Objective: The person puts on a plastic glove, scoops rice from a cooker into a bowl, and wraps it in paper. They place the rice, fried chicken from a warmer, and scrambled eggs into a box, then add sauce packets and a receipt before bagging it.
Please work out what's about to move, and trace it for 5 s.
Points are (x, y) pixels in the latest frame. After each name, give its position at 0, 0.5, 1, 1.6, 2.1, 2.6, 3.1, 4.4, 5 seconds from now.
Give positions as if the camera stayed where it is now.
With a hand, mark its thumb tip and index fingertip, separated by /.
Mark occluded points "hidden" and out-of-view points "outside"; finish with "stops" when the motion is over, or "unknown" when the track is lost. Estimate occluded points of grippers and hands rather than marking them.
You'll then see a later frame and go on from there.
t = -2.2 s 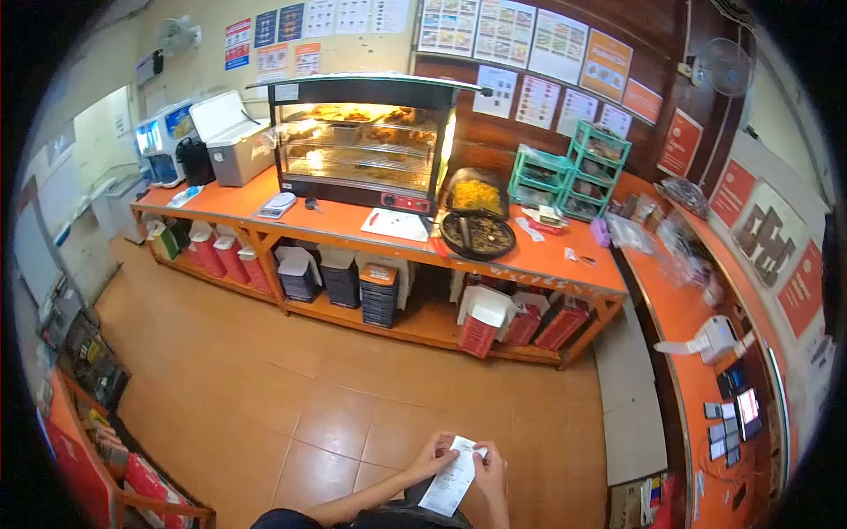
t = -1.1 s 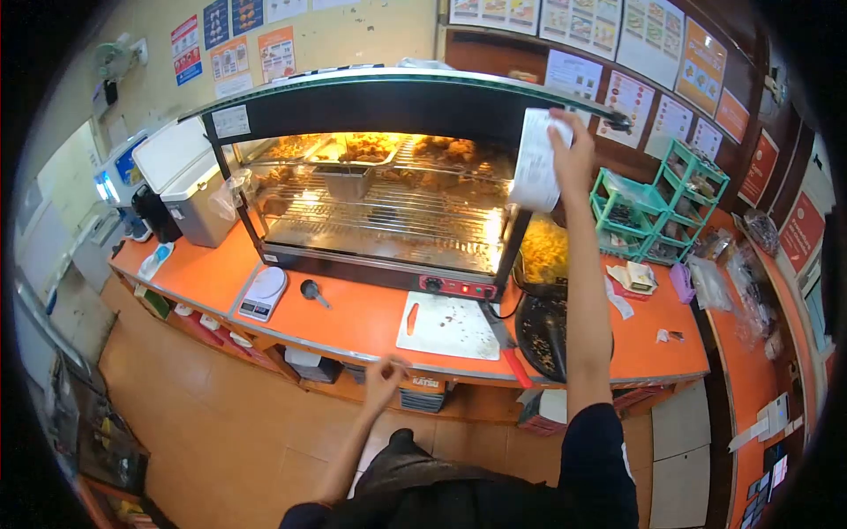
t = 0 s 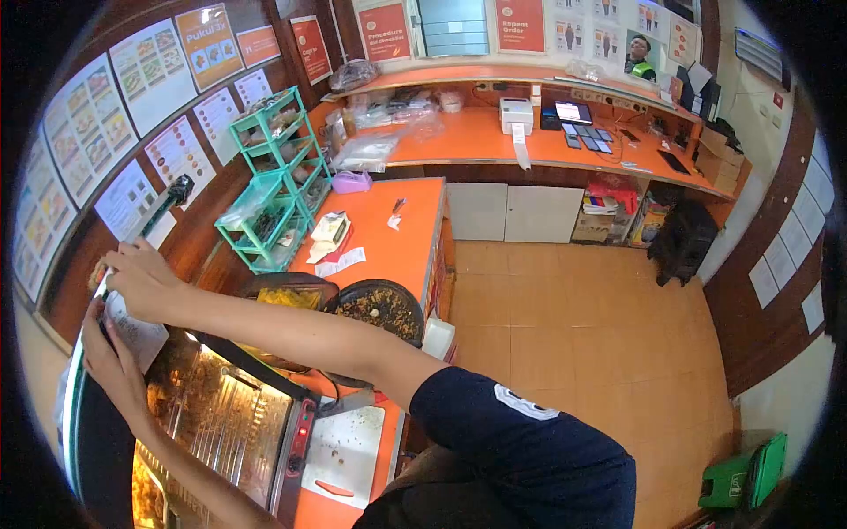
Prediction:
left hand: (105, 319)/(95, 301) (111, 340)/(95, 319) unknown
right hand: (120, 304)/(116, 293) (158, 282)/(160, 279) (320, 289)/(332, 299) (423, 358)/(421, 363) (490, 404)/(485, 407) (570, 428)/(556, 427) (619, 423)/(605, 412) (735, 268)/(737, 207) (747, 297)/(747, 251)

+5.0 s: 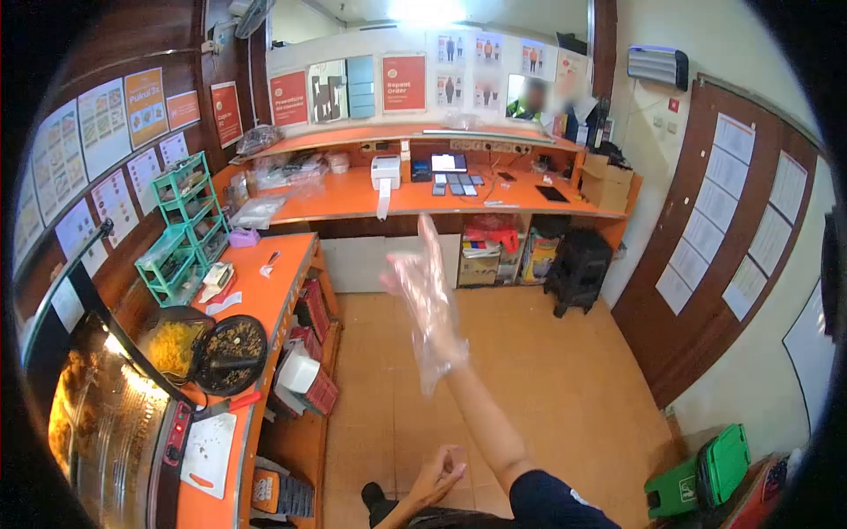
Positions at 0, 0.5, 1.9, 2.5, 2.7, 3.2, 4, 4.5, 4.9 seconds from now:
red-handled knife: (228, 406) (228, 406) (228, 406) (228, 406) (228, 406) (221, 406) (234, 413) (226, 412) (219, 379)
left hand: (462, 463)/(460, 454) (471, 431)/(471, 420) (354, 442)/(350, 429) (225, 470)/(231, 473) (204, 474)/(211, 478) (209, 434)/(215, 437) (199, 454)/(201, 458) (207, 452)/(209, 453) (208, 454)/(209, 453)
right hand: (400, 265)/(428, 226) (473, 326)/(475, 307) (331, 323)/(324, 336) (199, 396)/(199, 395) (221, 421)/(222, 409) (232, 413)/(226, 404) (248, 418)/(250, 414) (245, 416)/(248, 412) (231, 391)/(240, 389)

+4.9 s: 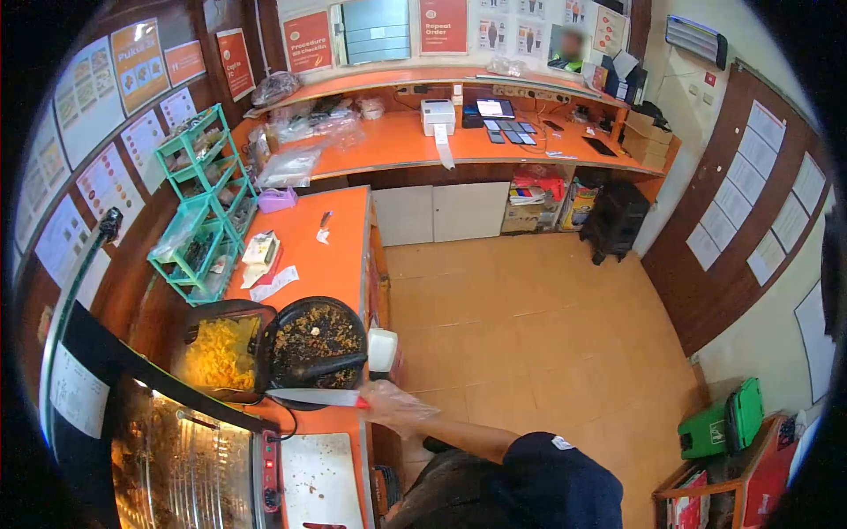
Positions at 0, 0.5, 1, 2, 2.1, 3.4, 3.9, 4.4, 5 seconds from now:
red-handled knife: (333, 398) (313, 392) (303, 391) (304, 390) (304, 390) (362, 396) (324, 396) (340, 384) (333, 368)
white cutting board: (319, 481) (324, 480) (333, 486) (352, 498) (345, 493) (301, 405) (292, 405) (285, 418) (279, 438)
black stone pestle: (328, 365) (328, 365) (328, 365) (321, 318) (336, 318) stops
left hand: (336, 493)/(329, 487) (346, 493)/(337, 488) (346, 501)/(332, 496) outside outside (317, 443)/(286, 440) (312, 441)/(279, 430) (306, 460)/(268, 449) (306, 505)/(268, 489)
right hand: (363, 412)/(371, 405) (331, 402)/(334, 392) (322, 392)/(319, 377) (319, 324)/(319, 304) (311, 338)/(311, 320) (371, 407)/(383, 406) (355, 407)/(366, 400) (354, 402)/(355, 390) (345, 370)/(368, 386)

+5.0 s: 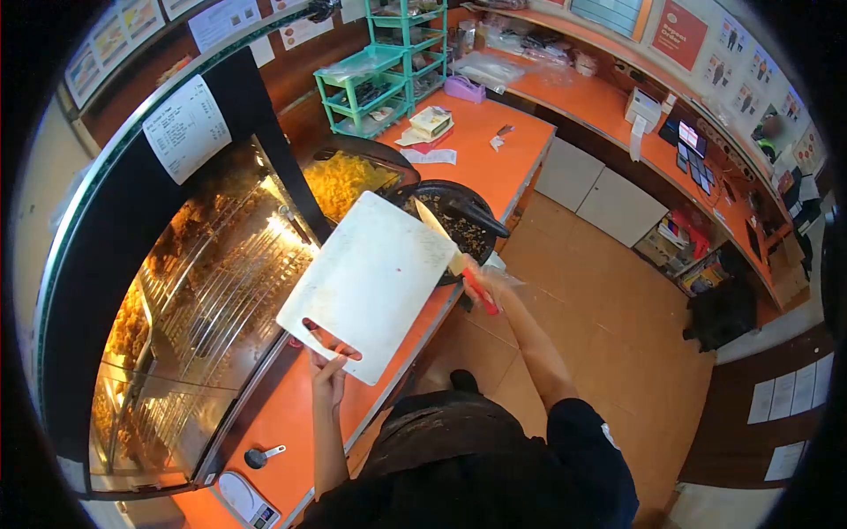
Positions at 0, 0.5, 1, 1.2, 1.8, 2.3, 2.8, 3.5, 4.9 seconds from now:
red-handled knife: (454, 255) (533, 342) (502, 304) (451, 273) (418, 248) (419, 248) (414, 248) (416, 250) (427, 252)
white cutting board: (367, 284) (364, 326) (372, 353) (376, 348) stops
left hand: (344, 360)/(318, 324) (337, 387)/(317, 354) (352, 403)/(331, 377) (356, 398)/(336, 372) (347, 387)/(343, 388) (336, 371)/(345, 392) (384, 338)/(378, 335) (293, 233)/(288, 248) (440, 397)/(424, 403)
right hand: (465, 264)/(474, 291) (549, 346)/(549, 368) (520, 330)/(527, 350) (478, 299)/(493, 298) (449, 257)/(445, 249) (443, 238)/(433, 220) (427, 239)/(436, 244) (432, 257)/(437, 258) (519, 481)/(522, 480)

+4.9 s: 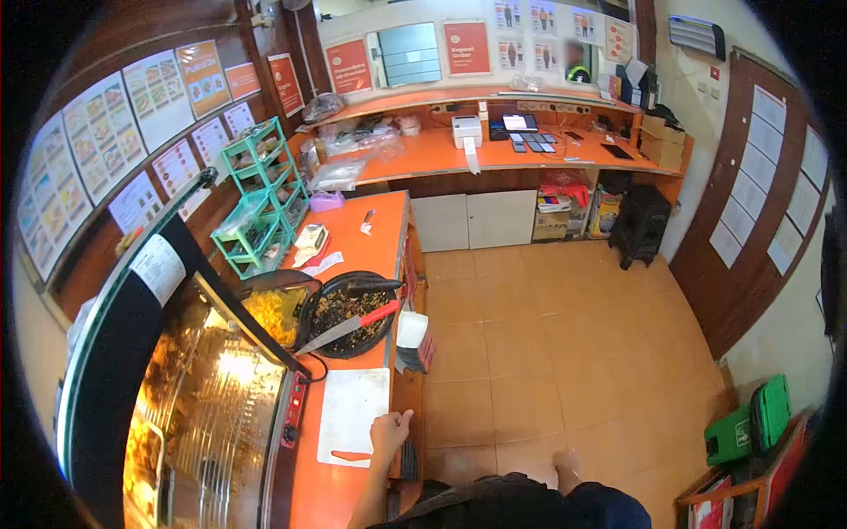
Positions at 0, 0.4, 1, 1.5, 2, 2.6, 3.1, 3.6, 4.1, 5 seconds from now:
left hand: (410, 413)/(403, 426) (508, 454)/(503, 448) outside/(522, 528) outside unknown
right hand: (556, 460)/(558, 458) (530, 424)/(530, 423) outside/(449, 494) outside unknown

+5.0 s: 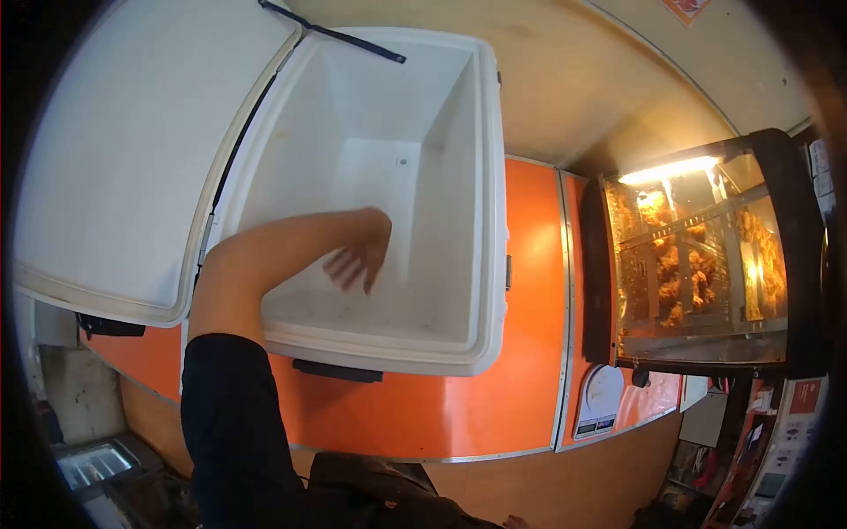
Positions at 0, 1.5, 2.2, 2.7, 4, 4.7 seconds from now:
small white bowl: (212, 396) (212, 396) (212, 396) (212, 396) (182, 391) (87, 395)
left hand: (390, 277)/(386, 261) (697, 456)/(697, 449) (717, 383)/(719, 383) (517, 495)/(526, 481) (174, 400)/(175, 390) (77, 335)/(71, 307)
right hand: (513, 510)/(513, 508) (698, 445)/(709, 438) (701, 405)/(707, 395) (656, 381)/(663, 373) (211, 363)/(211, 353) (214, 381)/(222, 374)

